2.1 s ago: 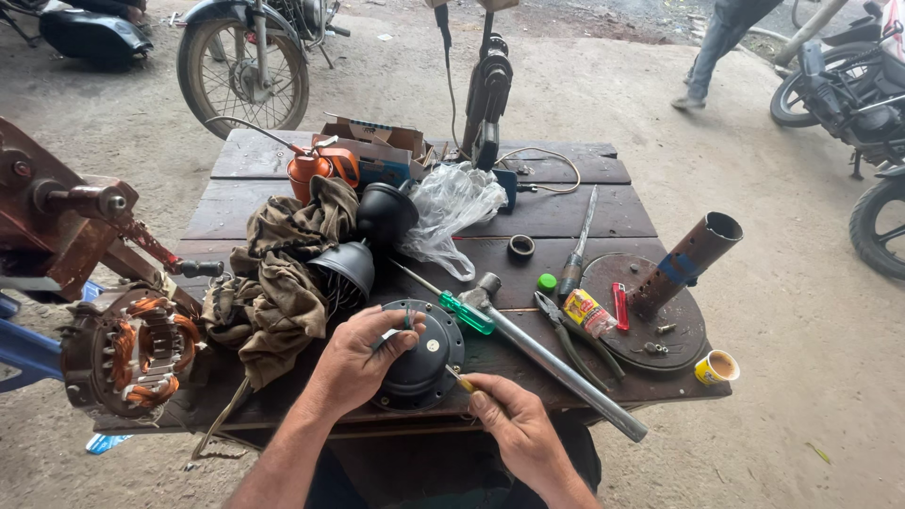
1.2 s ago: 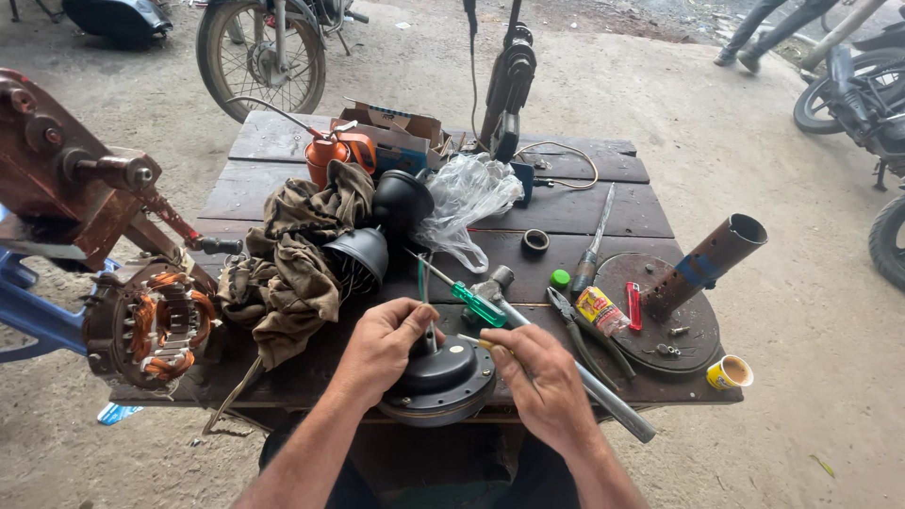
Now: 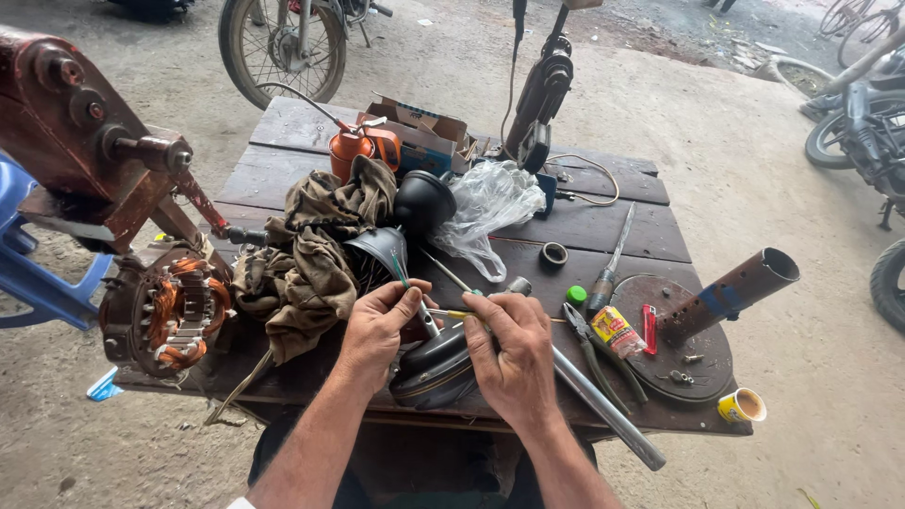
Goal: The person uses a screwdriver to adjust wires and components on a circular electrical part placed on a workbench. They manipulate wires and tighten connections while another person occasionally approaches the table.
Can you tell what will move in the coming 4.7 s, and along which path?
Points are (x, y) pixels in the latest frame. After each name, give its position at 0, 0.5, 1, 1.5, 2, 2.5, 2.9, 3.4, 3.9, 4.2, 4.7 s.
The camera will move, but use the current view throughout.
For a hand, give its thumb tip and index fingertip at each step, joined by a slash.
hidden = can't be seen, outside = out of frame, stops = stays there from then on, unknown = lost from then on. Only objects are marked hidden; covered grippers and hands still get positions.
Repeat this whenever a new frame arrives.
small yellow screwdriver: (461, 315) (461, 319) (470, 308) (458, 307) (455, 310) (453, 314) (459, 323) (469, 329) (458, 324) (459, 324) (439, 324)
left hand: (415, 289)/(429, 289) (420, 285)/(437, 286) (418, 285)/(435, 287) (420, 283)/(435, 285) (422, 286)/(435, 287) (428, 287)/(443, 288) (434, 291)/(448, 292) (433, 292)/(449, 291) (429, 285)/(444, 291) (427, 285)/(420, 305) (428, 288)/(430, 312)
right hand: (468, 319)/(464, 299) (468, 326)/(469, 311) (462, 326)/(457, 312) (448, 319)/(456, 317) (446, 327)/(446, 310) (470, 322)/(460, 309) (488, 325)/(478, 316) (478, 344)/(480, 331) (464, 331)/(465, 323) (453, 322)/(459, 324) (444, 339)/(457, 330)

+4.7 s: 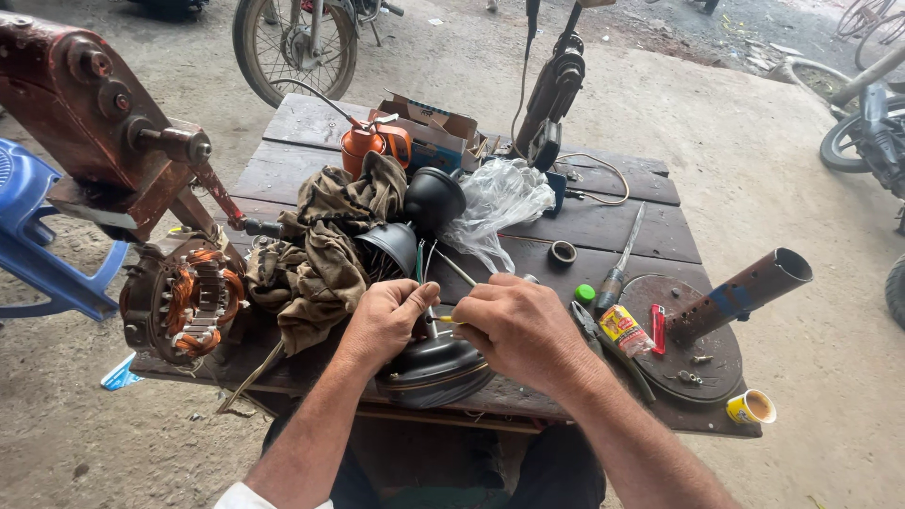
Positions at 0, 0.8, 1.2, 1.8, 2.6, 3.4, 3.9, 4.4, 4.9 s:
small yellow screwdriver: (448, 318) (461, 326) (451, 329) (464, 330) (462, 328) (456, 329) (458, 336) (480, 327) (458, 325)
right hand: (453, 333)/(465, 325) (459, 336)/(476, 327) (455, 334)/(490, 347) (468, 341)/(466, 322) (475, 341)/(481, 324) (464, 337)/(468, 327) (465, 342)/(474, 344) (475, 341)/(465, 324) (470, 334)/(451, 321)

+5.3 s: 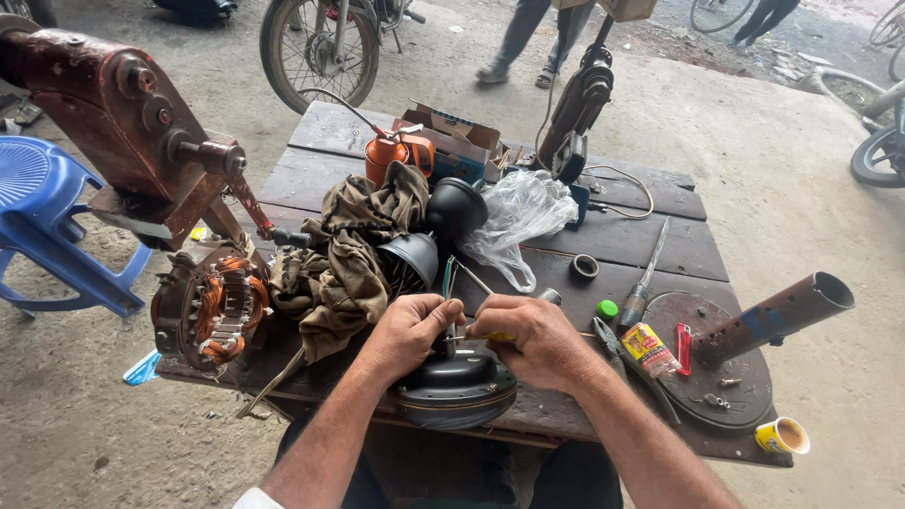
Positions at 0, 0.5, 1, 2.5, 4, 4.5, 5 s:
small yellow screwdriver: (489, 336) (471, 341) (491, 337) (469, 325) (467, 361) (515, 326) (490, 380)
right hand: (486, 348)/(473, 339) (499, 354)/(474, 340) (493, 354)/(458, 337) (469, 350)/(470, 329) (467, 384)/(458, 364) (490, 339)/(476, 324) (437, 402)/(483, 333)

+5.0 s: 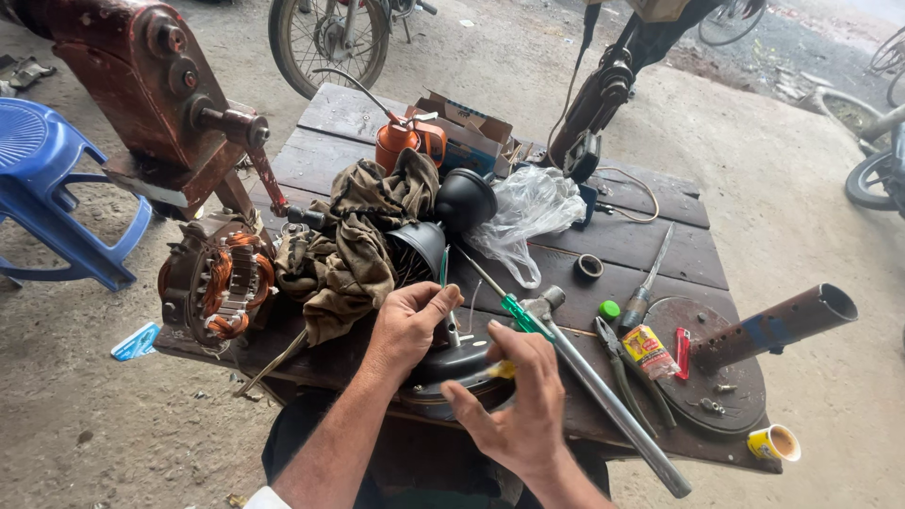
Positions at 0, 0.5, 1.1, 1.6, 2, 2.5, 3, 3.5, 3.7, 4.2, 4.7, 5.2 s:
black round fan motor with shaft and wires: (452, 379) (450, 382) (443, 375) (443, 376) (452, 374) (461, 374) (444, 370) (443, 360) (440, 369) (456, 373) stops
small yellow screwdriver: (498, 370) (500, 366) (496, 343) (486, 339) (493, 330) (552, 310) (629, 291) (690, 272) (692, 275) (654, 283) (482, 330) (477, 323)
left hand: (455, 288)/(459, 310) (460, 292)/(464, 305) (436, 281)/(447, 289) (444, 283)/(448, 295) (447, 283)/(449, 297) (447, 286)/(450, 294) (432, 284)/(436, 295) (424, 282)/(428, 291) (427, 285)/(431, 293) (446, 283)/(448, 296) (449, 285)/(451, 296) (454, 285)/(456, 297)
right hand: (443, 390)/(493, 324) (490, 364)/(494, 327) (490, 343)/(490, 311) (483, 345)/(486, 306) (489, 333)/(502, 322) (525, 312)/(551, 294) (598, 288)/(641, 279) (658, 251)/(699, 252) (664, 246)/(714, 246) (596, 280)/(673, 250) (488, 326)/(504, 315) (480, 326)/(511, 330)

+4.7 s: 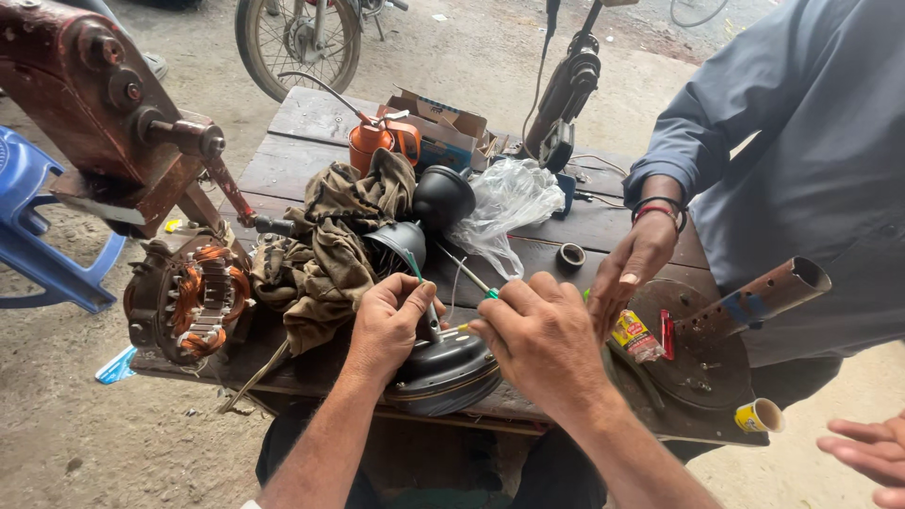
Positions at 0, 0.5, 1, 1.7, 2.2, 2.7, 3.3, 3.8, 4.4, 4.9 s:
black round fan motor with shaft and wires: (445, 373) (444, 373) (443, 376) (439, 379) (425, 365) stops
small yellow screwdriver: (464, 328) (460, 321) (454, 325) (459, 329) (442, 317) (456, 323) (476, 321) (450, 324) (459, 317) (452, 323)
left hand: (430, 284)/(433, 295) (436, 284)/(438, 296) (439, 285)/(440, 298) (431, 286)/(437, 298) (418, 271)/(422, 290) (429, 285)/(421, 318) (427, 286)/(421, 319) (428, 289)/(397, 320) (424, 283)/(403, 322) (421, 283)/(406, 319)
right hand: (470, 324)/(485, 311) (463, 323)/(494, 325) (455, 327)/(492, 333) (466, 337)/(479, 334) (455, 318)/(456, 316) (451, 326)/(469, 326) (456, 336)/(459, 320) (455, 319)/(464, 319) (449, 330)/(463, 319) (462, 318)/(468, 337)

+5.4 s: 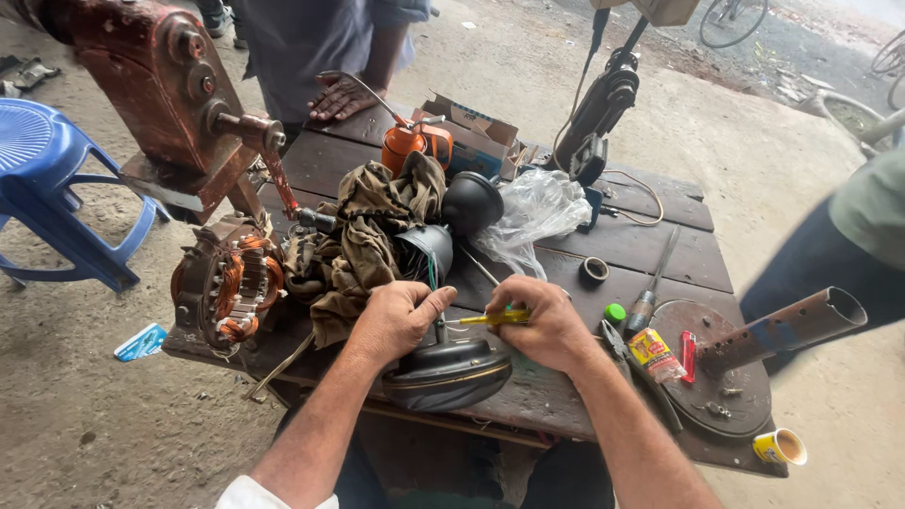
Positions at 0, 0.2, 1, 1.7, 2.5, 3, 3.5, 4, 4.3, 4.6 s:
black round fan motor with shaft and wires: (447, 375) (448, 375) (449, 379) (442, 385) (442, 376) (439, 377) (448, 387) (435, 406) (438, 401) (443, 404)
small yellow screwdriver: (495, 318) (478, 323) (478, 325) (482, 335) (513, 317) stops
left hand: (453, 290)/(433, 321) (454, 291)/(428, 325) (459, 294)/(440, 325) (458, 297)/(430, 329) (436, 309)/(426, 323) (445, 298)/(418, 326) (464, 305)/(435, 334) (468, 316)/(450, 337) (458, 317)/(451, 332) (461, 322)/(451, 341)
right hand: (497, 332)/(492, 314) (491, 323)/(487, 321) (488, 332)/(482, 323) (488, 358)/(480, 342) outside outside (612, 436)/(619, 426) (445, 364)/(470, 355) (446, 363)/(463, 355) (462, 365)/(470, 364)

